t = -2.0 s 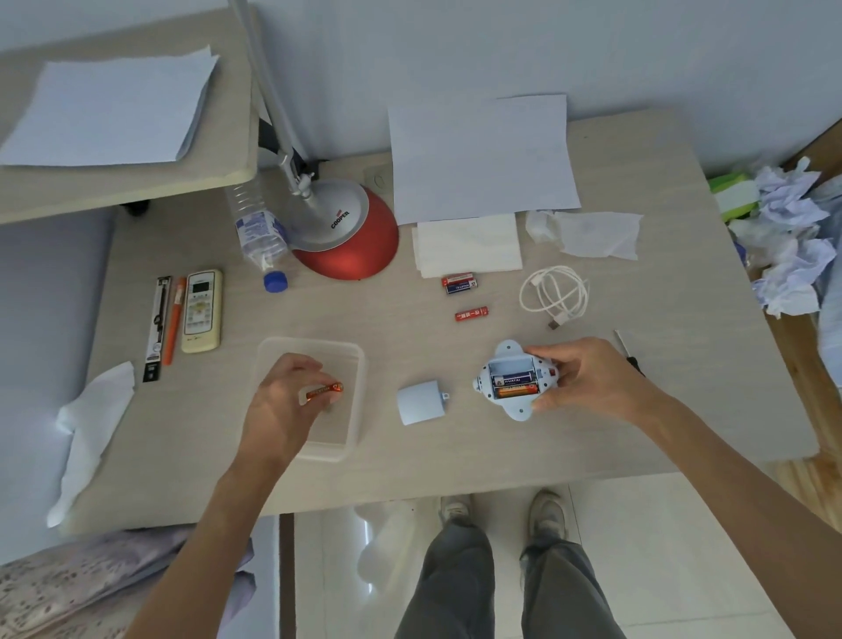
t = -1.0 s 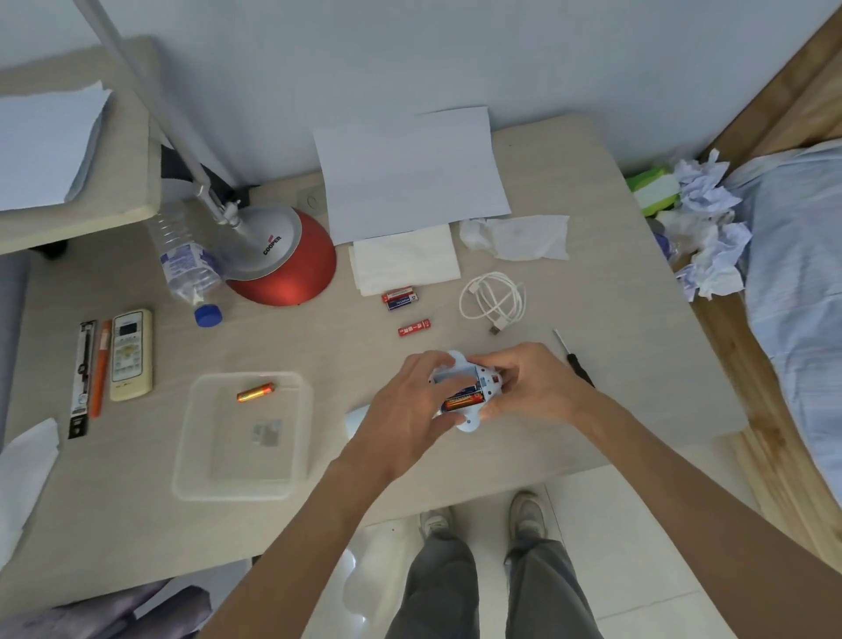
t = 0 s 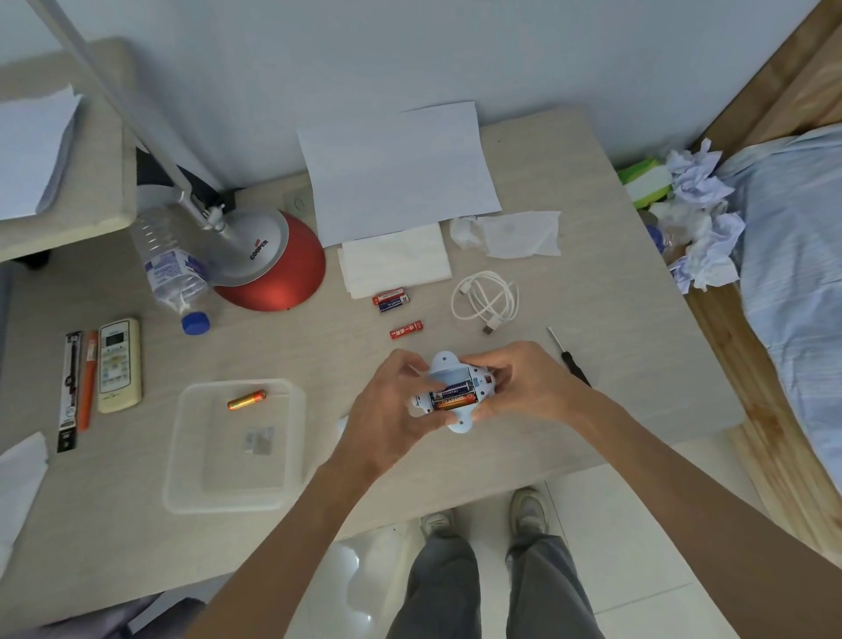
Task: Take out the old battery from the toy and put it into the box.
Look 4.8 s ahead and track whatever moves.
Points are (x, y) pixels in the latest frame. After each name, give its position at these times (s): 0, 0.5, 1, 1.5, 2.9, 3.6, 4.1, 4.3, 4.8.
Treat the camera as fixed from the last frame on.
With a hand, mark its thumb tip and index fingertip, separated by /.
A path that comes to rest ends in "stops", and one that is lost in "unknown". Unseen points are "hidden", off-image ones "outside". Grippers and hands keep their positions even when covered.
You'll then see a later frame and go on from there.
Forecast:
dark blue battery: (453, 390) (450, 393) (453, 396) hidden (450, 396) (447, 398) (325, 404) (255, 430) (273, 437)
left hand: (453, 417)/(444, 384) (451, 422)/(420, 373) (457, 420)/(438, 369) (457, 420)/(441, 365) (444, 410)/(437, 373) (430, 404)/(434, 391) (308, 421)/(307, 400) (243, 449)/(241, 428) (259, 457)/(256, 437)
right hand: (471, 412)/(454, 362) (465, 416)/(456, 361) (480, 412)/(436, 378) (486, 419)/(441, 391) (459, 403)/(450, 388) (472, 425)/(458, 382) (470, 422)/(456, 361) stops

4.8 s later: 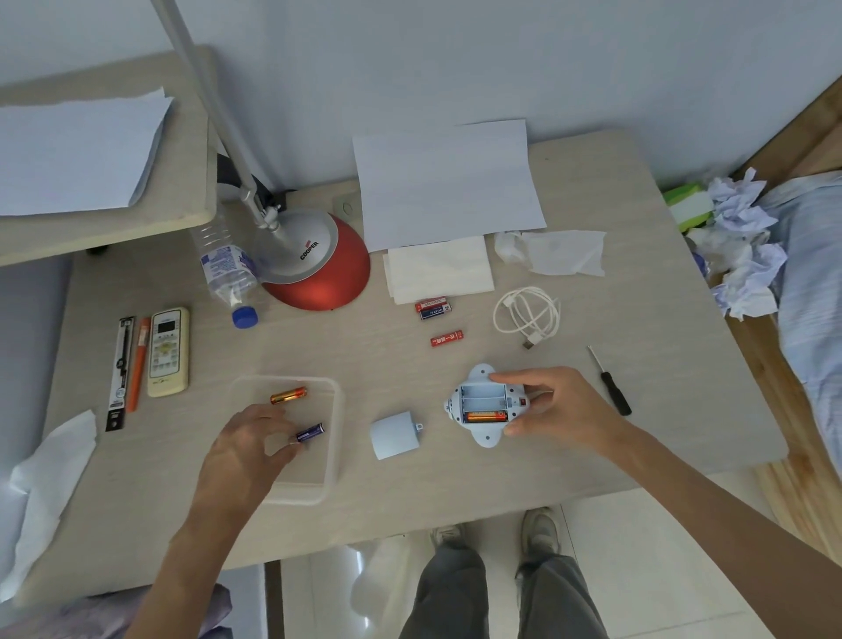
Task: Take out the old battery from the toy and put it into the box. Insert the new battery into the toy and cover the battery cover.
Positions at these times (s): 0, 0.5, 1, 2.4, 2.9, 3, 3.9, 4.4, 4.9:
orange and gold battery: (485, 416) (489, 415) (492, 415) (492, 413) (486, 410) (485, 409) (278, 432) (291, 422) (285, 412)
left hand: (295, 451)/(293, 432) (469, 439)/(479, 397) (481, 428)/(507, 398) (497, 425)/(497, 404) (498, 419)/(493, 403) (493, 417)/(486, 403) (293, 436)/(288, 423) (305, 421)/(299, 405) (398, 431)/(379, 382)

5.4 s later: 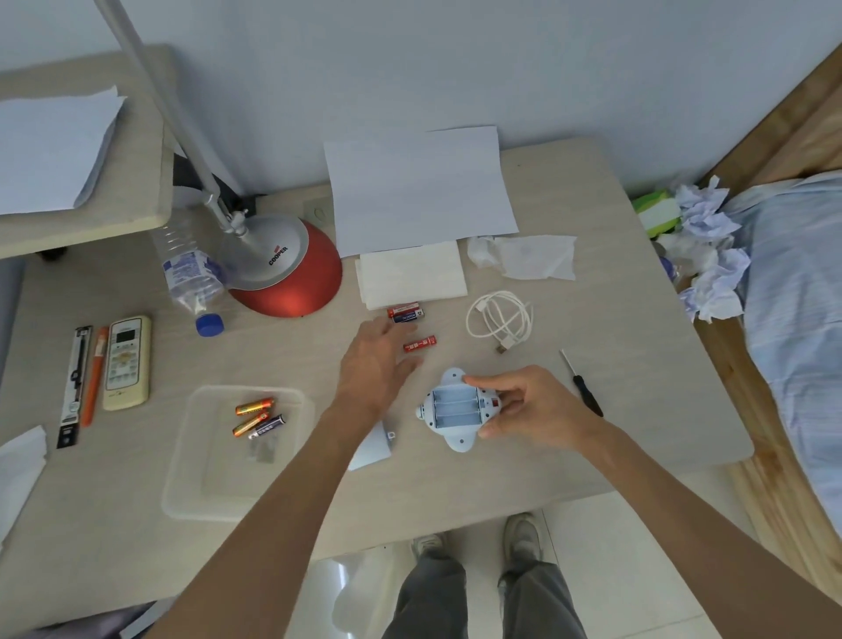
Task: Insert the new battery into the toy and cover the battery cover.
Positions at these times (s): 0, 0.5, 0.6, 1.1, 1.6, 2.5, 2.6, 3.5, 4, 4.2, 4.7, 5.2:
red battery: (420, 344) (439, 353) (450, 367) (455, 393) stops
dark blue battery: (409, 316) (409, 316) (409, 316) (409, 316) (409, 316) (409, 316) (409, 316) (413, 320) (419, 344) (436, 356) (444, 404) (451, 406)
left hand: (416, 358)/(411, 327) (439, 357)/(446, 352) (451, 371)/(459, 366) (459, 399)/(462, 390) (462, 406)/(466, 389) (467, 398)/(450, 380) (466, 401)/(452, 381) (417, 321)/(418, 311) (419, 347)/(427, 335) (440, 367)/(442, 358) (438, 414)/(439, 394) (439, 408)/(444, 389)

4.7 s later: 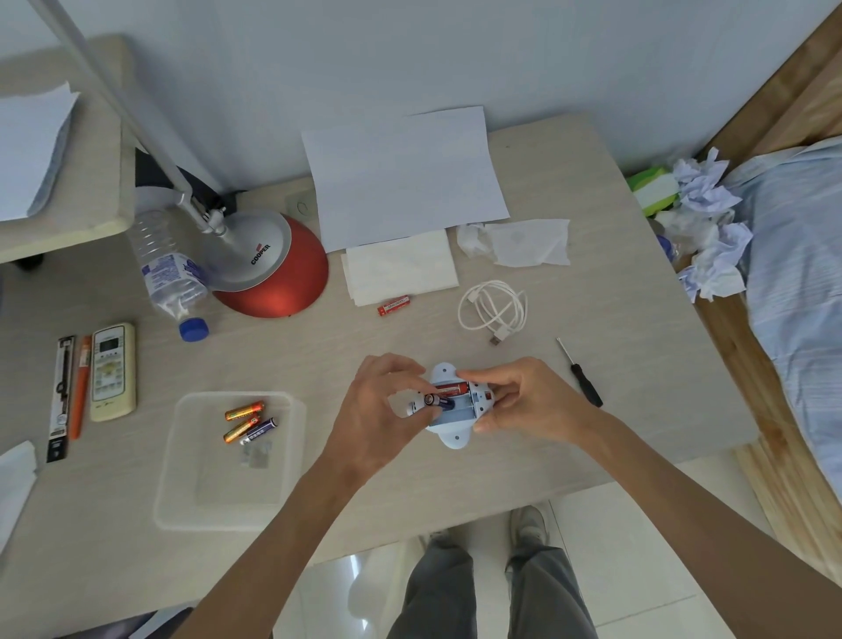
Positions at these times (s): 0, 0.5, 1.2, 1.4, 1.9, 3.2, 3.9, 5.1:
red battery: (395, 306) (395, 306) (395, 306) (395, 306) (395, 306) (416, 383) (448, 416) (456, 417)
left hand: (433, 410)/(432, 391) (433, 404)/(438, 385) (438, 405)/(438, 383) (436, 408)/(434, 388) (443, 408)/(429, 396) (421, 393)/(428, 373) (460, 414)/(462, 398) (467, 414)/(456, 393)

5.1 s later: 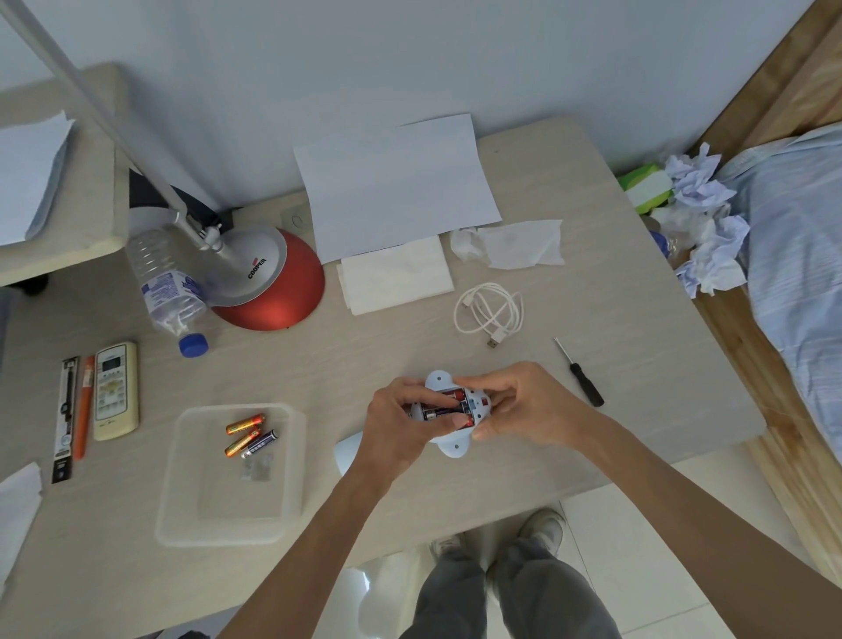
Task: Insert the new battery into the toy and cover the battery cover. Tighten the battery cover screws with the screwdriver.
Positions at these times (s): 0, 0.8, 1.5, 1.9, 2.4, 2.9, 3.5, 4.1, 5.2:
light blue battery cover: (347, 453) (347, 453) (370, 451) (377, 440) (453, 405) (447, 411) stops
left hand: (467, 418)/(455, 397) (460, 420)/(452, 395) (386, 470)/(370, 412) (392, 450)/(377, 411) (470, 422)/(458, 379) (455, 431)/(434, 386) (448, 437)/(420, 390) (448, 444)/(419, 391) (453, 435)/(424, 387)
right hand: (478, 433)/(458, 377) (479, 433)/(460, 376) (480, 436)/(454, 379) (480, 434)/(453, 382) (481, 430)/(455, 398) (479, 430)/(450, 385) (477, 432)/(447, 387) (459, 400)/(446, 386) (561, 380)/(587, 365)

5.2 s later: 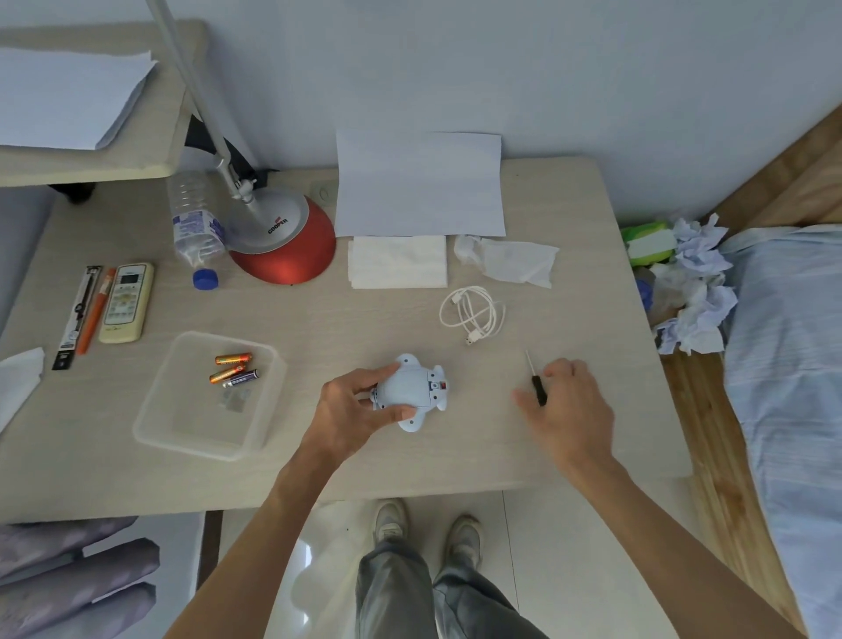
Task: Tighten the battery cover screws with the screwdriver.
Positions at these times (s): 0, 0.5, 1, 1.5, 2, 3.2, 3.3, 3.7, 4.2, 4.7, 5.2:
black-handled screwdriver: (537, 382) (503, 370) (462, 381) (455, 380) (459, 374) (462, 373) (466, 374) stops
right hand: (522, 388)/(548, 380) (512, 370)/(516, 374) (467, 376)/(465, 376) (455, 363)/(480, 379) (460, 372)/(471, 368) (462, 372)/(462, 368) (461, 370)/(465, 372) (466, 386)/(461, 371) (457, 388)/(462, 365) (452, 378)/(469, 375) (445, 379)/(465, 379)

